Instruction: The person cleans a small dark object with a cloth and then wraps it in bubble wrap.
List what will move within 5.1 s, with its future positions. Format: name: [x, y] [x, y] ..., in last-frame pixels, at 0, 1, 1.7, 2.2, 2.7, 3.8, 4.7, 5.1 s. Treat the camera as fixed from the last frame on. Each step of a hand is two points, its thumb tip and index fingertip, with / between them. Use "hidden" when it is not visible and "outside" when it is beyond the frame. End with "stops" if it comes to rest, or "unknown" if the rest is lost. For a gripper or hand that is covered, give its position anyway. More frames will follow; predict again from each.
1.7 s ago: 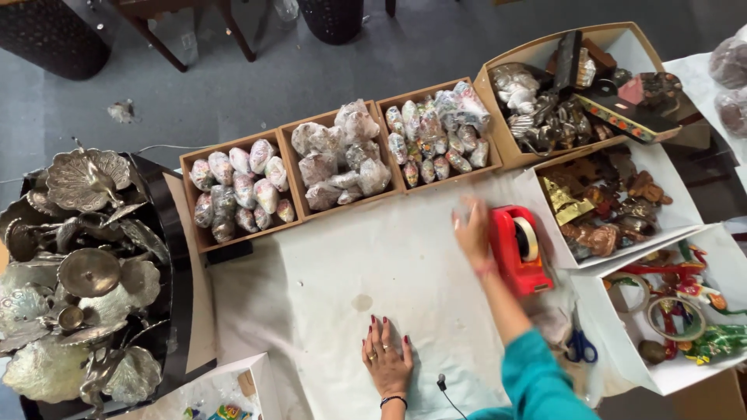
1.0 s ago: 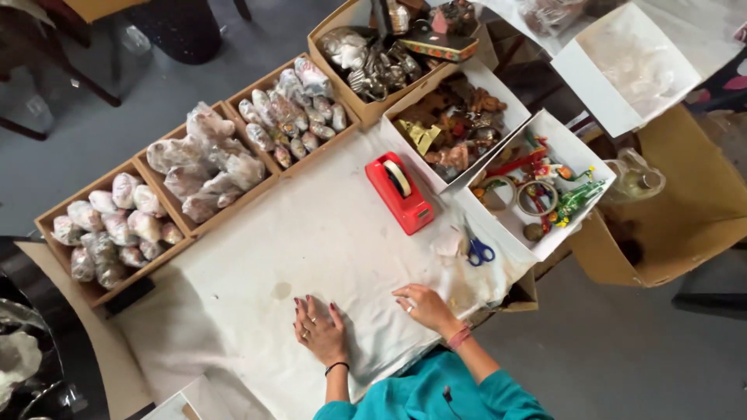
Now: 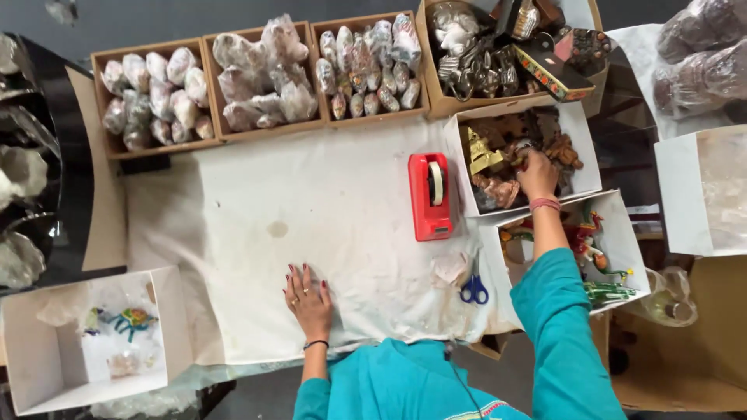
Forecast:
clear bubble wrap sheet: hidden [167, 370] [167, 370] [190, 383] [263, 334] [351, 303] [364, 279] [331, 283]
clear bubble wrap sheet: hidden hidden hidden hidden outside [185, 315] outside [64, 348]
small dark figurine: [522, 157] hidden [313, 363] [251, 390] hidden hidden hidden hidden
left hand: [323, 283]/[303, 266] [302, 348]/[293, 335] [195, 378]/[182, 371] outside [149, 413]/[183, 369] [136, 308]/[149, 298] outside [80, 345]/[43, 372]
right hand: [518, 171]/[519, 154] [516, 152]/[540, 134] [305, 361]/[293, 346] [238, 397]/[228, 382] [225, 374]/[220, 350] [362, 319]/[362, 311] [399, 298]/[373, 293] [339, 310]/[336, 286]

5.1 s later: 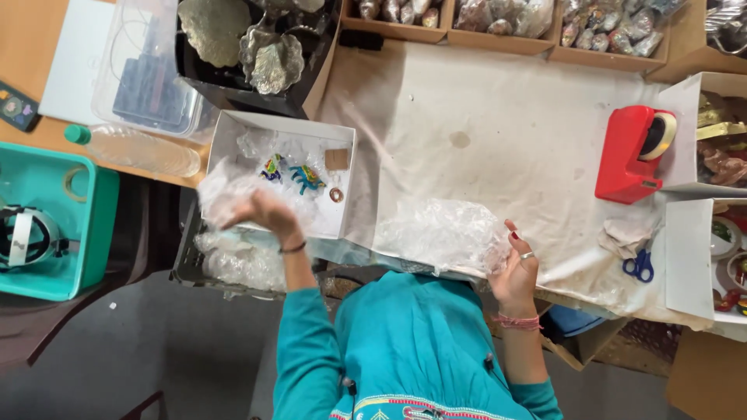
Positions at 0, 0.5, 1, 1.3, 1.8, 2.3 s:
clear bubble wrap sheet: [449, 236] [479, 257] [460, 241] [457, 248] [453, 246] [479, 258]
clear bubble wrap sheet: [239, 192] [311, 192] [278, 170] [290, 174] [303, 197] [306, 190]
left hand: [252, 195]/[220, 205] [332, 211]/[329, 202] [273, 186]/[257, 179] [289, 197]/[294, 184] [327, 207]/[324, 211] [459, 267]/[460, 240]
right hand: [516, 236]/[507, 218] [538, 273]/[532, 257] [523, 248]/[516, 233] [517, 252]/[508, 240] [516, 256]/[506, 243] [502, 257]/[488, 233]

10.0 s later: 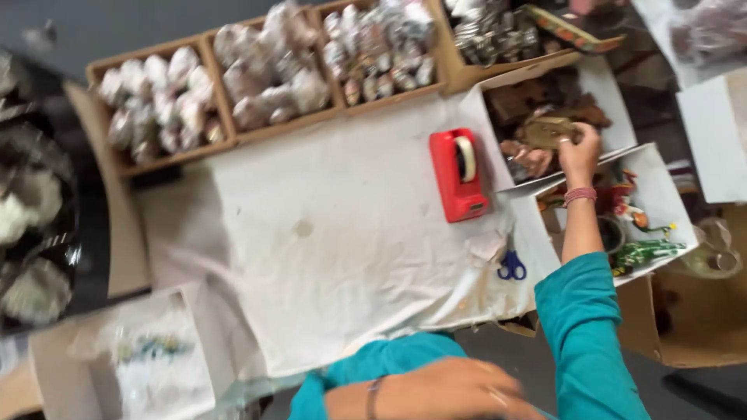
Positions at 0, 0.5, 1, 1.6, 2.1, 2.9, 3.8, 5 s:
dark ornate box with reddish base: hidden outside outside [391, 226] [341, 236] [342, 218] [341, 205] [331, 221]
small white cleaning cloth: [487, 244] [487, 244] [487, 244] [487, 244] [487, 244] [487, 244] [330, 214] [357, 201]
gold ornament with oval base: [549, 132] [549, 117] stops
left hand: [492, 413]/[510, 402] [342, 279]/[344, 267] [343, 288]/[342, 278] [330, 258]/[375, 243] [354, 250]/[318, 233] [339, 232]/[292, 199] [336, 229]/[307, 213] [345, 235]/[311, 218]
right hand: [572, 130]/[578, 120] outside outside [413, 252]/[415, 218] [359, 251]/[360, 218] [367, 238]/[368, 198] [327, 232]/[309, 224] [372, 184]/[364, 178]

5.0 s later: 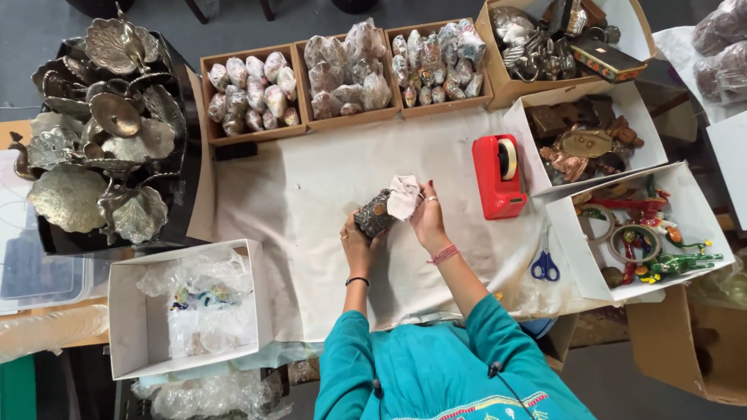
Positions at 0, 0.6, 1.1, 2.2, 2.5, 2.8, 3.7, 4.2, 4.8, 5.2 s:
dark ornate box with reddish base: [375, 216] [371, 221] [384, 205] [383, 207] [368, 222] [371, 224] [370, 215] [373, 215] [357, 175] [342, 194]
small white cleaning cloth: [403, 197] [389, 198] [362, 216] [363, 213] [373, 202] [376, 203] [384, 188] [394, 193] [350, 181] [355, 180]
left hand: [384, 231]/[357, 210] [379, 232]/[354, 210] [370, 229]/[364, 216] [367, 230]/[358, 214] [377, 239]/[352, 216] [383, 237]/[354, 216] [377, 234]/[349, 214] [381, 228]/[355, 210] [337, 193]/[341, 191] [330, 198]/[335, 194]
right hand: [418, 185]/[410, 180] [392, 207]/[378, 195] [364, 234]/[351, 230] [352, 228]/[351, 209] [366, 211]/[366, 210] [371, 205]/[372, 210] [397, 205]/[383, 191] [396, 207]/[390, 202] [373, 207]/[358, 206] [383, 209]/[365, 206]

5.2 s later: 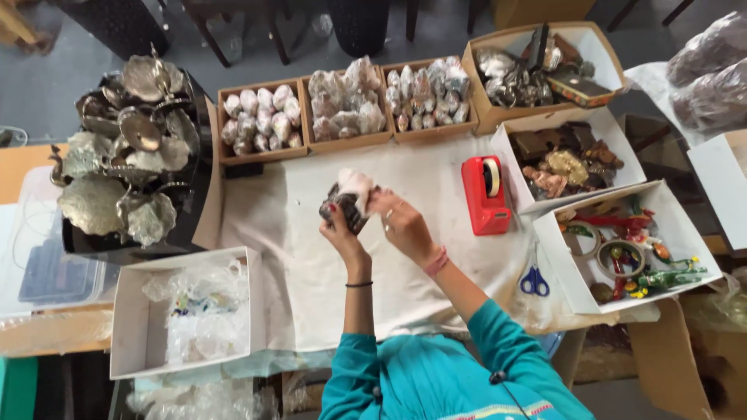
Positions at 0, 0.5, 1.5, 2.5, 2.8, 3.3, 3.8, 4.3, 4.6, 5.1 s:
dark ornate box with reddish base: [344, 208] [351, 203] [357, 199] [369, 203] [367, 203] [371, 202] [383, 203] [373, 188] [382, 195] [374, 202]
small white cleaning cloth: [356, 189] [360, 206] [381, 184] [377, 184] [381, 220] [373, 218] [409, 152] [364, 225] [393, 156] [399, 188]
left hand: [333, 210]/[338, 209] [326, 208]/[345, 199] [334, 203]/[353, 193] [344, 206]/[367, 190] [342, 209]/[366, 197] [349, 211]/[375, 198] [355, 206]/[378, 196] [354, 214]/[367, 209] [361, 209]/[374, 198] [351, 206]/[371, 199]
right hand: [382, 219]/[365, 215] [377, 230]/[370, 228] [380, 202]/[369, 192] [383, 199]/[373, 188] [391, 233]/[380, 226] [384, 230]/[371, 227] [416, 160]/[415, 151] [381, 237]/[372, 236] [409, 169]/[408, 153] [408, 196]/[406, 187]

